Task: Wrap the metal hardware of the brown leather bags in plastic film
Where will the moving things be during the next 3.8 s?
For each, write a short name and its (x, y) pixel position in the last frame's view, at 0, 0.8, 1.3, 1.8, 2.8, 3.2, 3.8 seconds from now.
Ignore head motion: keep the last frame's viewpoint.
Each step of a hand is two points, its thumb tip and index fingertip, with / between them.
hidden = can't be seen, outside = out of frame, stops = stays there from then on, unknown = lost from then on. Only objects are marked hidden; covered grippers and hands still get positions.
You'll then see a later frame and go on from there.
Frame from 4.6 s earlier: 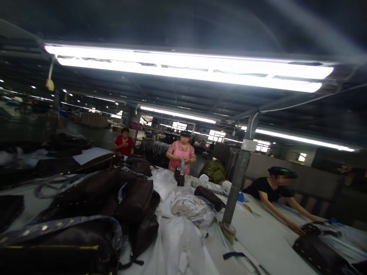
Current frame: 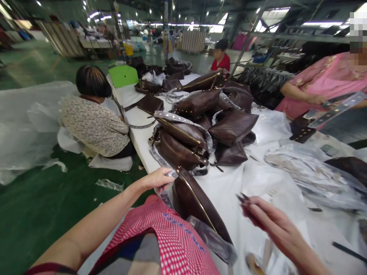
brown leather bag with studded strap: (198, 210) (190, 200) (181, 198) (172, 197) (196, 198) stops
small thread snips: (245, 202) (183, 176) (182, 178) (181, 180) (185, 181) (187, 183) (189, 184)
right hand: (246, 206)/(241, 210) (180, 172)/(183, 178) unknown

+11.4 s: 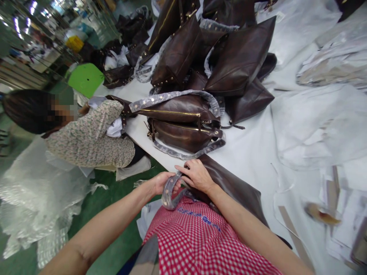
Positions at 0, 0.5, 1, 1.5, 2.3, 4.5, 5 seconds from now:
brown leather bag with studded strap: (228, 191) (230, 191) (231, 191) (232, 189) (218, 191) (213, 198) (214, 198)
left hand: (177, 176)/(180, 181) (169, 165)/(180, 177) (175, 175)/(177, 182) (180, 163)/(187, 164) (193, 166)/(197, 165) (187, 168)/(194, 176) (184, 168)/(194, 180)
right hand: (181, 177)/(177, 168) (184, 165)/(183, 164) (185, 166)/(184, 164) (188, 190)/(187, 188) (206, 204)/(204, 210) (186, 193)/(193, 204) (188, 190)/(194, 203)

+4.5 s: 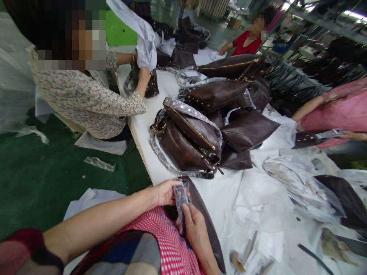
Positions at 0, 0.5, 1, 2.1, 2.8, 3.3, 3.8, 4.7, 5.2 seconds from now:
brown leather bag with studded strap: (200, 218) (202, 218) (208, 221) (223, 218) (251, 250) (220, 216) (231, 223) outside (262, 263)
left hand: (182, 180)/(185, 190) (181, 179)/(185, 193) (182, 176)/(187, 187) (205, 156)/(212, 157) unknown
right hand: (183, 203)/(179, 215) (188, 201)/(182, 215) (189, 199)/(186, 212) outside/(264, 270) outside outside unknown

